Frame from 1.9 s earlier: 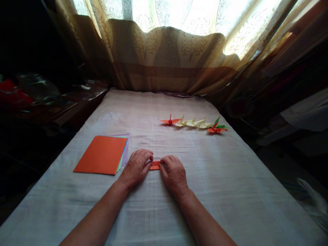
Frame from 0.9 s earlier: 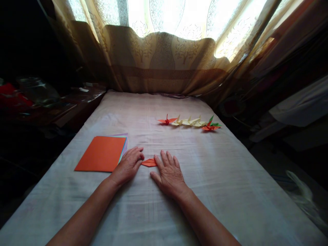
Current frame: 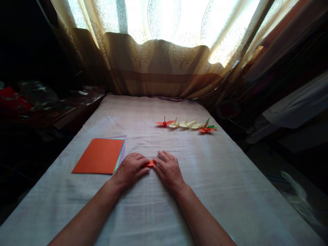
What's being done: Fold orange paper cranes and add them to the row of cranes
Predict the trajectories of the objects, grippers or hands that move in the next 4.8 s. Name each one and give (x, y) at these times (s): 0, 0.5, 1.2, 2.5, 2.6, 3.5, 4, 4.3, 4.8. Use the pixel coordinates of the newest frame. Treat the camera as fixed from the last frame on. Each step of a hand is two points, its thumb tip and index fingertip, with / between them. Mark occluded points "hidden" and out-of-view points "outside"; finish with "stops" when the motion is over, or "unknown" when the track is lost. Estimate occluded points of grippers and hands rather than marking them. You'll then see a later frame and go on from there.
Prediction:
left hand: (150, 169)/(149, 166) (145, 161)/(146, 158) (150, 166)/(153, 164) (150, 166)/(155, 163) (149, 167)/(155, 162) (151, 176)/(156, 165) (147, 165)/(151, 161) (150, 167)/(153, 169) (150, 164)/(156, 160)
right hand: (155, 166)/(153, 161) (157, 165)/(153, 161) (157, 166)/(156, 165) (159, 163)/(157, 160) (154, 170)/(155, 160) (153, 180)/(154, 164) (156, 164)/(155, 164) (160, 158)/(156, 157) (159, 163)/(154, 158)

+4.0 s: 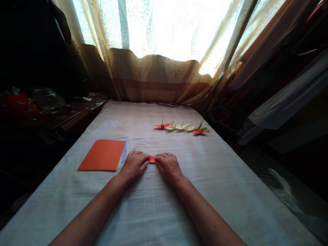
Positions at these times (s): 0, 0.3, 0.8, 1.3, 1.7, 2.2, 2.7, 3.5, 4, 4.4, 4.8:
left hand: (147, 163)/(151, 160) (151, 164)/(153, 166) (150, 162)/(155, 158) (151, 164)/(155, 160) (153, 166)/(155, 161) (153, 161)/(153, 161) (153, 160)/(153, 161) (153, 160)/(154, 157) stops
right hand: (156, 161)/(155, 162) (159, 157)/(155, 156) (158, 161)/(154, 156) (160, 164)/(154, 159) (160, 161)/(156, 160) (160, 159)/(157, 159) (159, 157)/(158, 160) (158, 157)/(158, 157) (159, 158)/(158, 158) (161, 157)/(158, 158) (159, 160)/(154, 155)

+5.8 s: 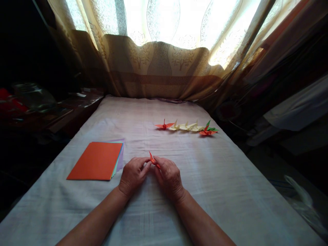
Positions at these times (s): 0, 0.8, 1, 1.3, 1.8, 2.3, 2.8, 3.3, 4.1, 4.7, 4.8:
orange folded paper crane: (153, 161) (150, 167) stops
left hand: (150, 163)/(151, 161) (147, 163)/(149, 160) (146, 163)/(149, 163) (145, 166)/(150, 165) (147, 167)/(149, 166) (147, 163)/(147, 166) (146, 162)/(146, 164) (145, 162)/(144, 160) (146, 163)/(147, 157) (146, 164)/(150, 160) (146, 164)/(150, 160)
right hand: (157, 166)/(151, 157) (155, 171)/(150, 165) (153, 171)/(148, 167) (152, 172)/(147, 170) (154, 164)/(150, 165) (153, 163)/(152, 166) (153, 163)/(152, 163) (153, 163)/(151, 163) (151, 163)/(148, 160) stops

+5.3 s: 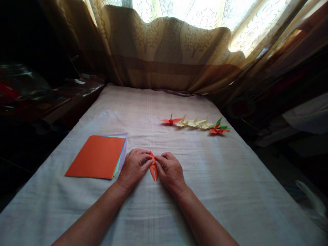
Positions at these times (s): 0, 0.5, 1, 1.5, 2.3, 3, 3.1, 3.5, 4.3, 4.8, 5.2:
orange folded paper crane: (153, 167) (153, 167) (154, 161) (155, 161) (160, 161) (158, 168) (159, 167) (156, 165) (158, 164) (156, 164) (155, 167)
left hand: (151, 161)/(153, 160) (150, 162)/(152, 160) (149, 164)/(152, 159) (150, 163)/(152, 160) (153, 165)/(154, 159) (153, 168)/(156, 165) (154, 169)/(157, 166) (153, 167)/(153, 165) (151, 164)/(152, 157) (151, 164)/(155, 157) (153, 164)/(155, 163)
right hand: (157, 161)/(153, 159) (157, 161)/(153, 159) (156, 159)/(153, 159) (160, 161)/(157, 159) (161, 160)/(161, 159) (162, 161)/(159, 165) (162, 160)/(160, 165) (161, 162)/(161, 154) (167, 164)/(164, 162) (160, 165)/(158, 165) (160, 165)/(157, 165)

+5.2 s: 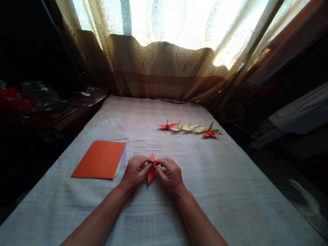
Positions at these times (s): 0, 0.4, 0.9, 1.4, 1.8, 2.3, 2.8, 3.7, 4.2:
orange folded paper crane: (152, 167) (154, 168) (152, 168) (155, 164) (155, 161) (156, 160) (156, 163) stops

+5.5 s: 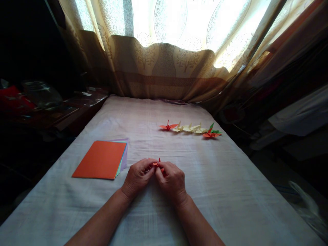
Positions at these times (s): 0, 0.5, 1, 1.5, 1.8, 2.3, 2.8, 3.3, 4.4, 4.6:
orange folded paper crane: (158, 165) (157, 166) (156, 166) (155, 166) (155, 165) (156, 166) (155, 163) (154, 169) (150, 170) (149, 171)
left hand: (153, 168)/(158, 164) (154, 169)/(159, 165) (152, 168)/(157, 166) (151, 168)/(155, 167) (153, 168)/(156, 167) (153, 167)/(156, 165) (154, 167)/(155, 167) (152, 165)/(152, 158) (155, 165)/(151, 171) (155, 164)/(151, 170)

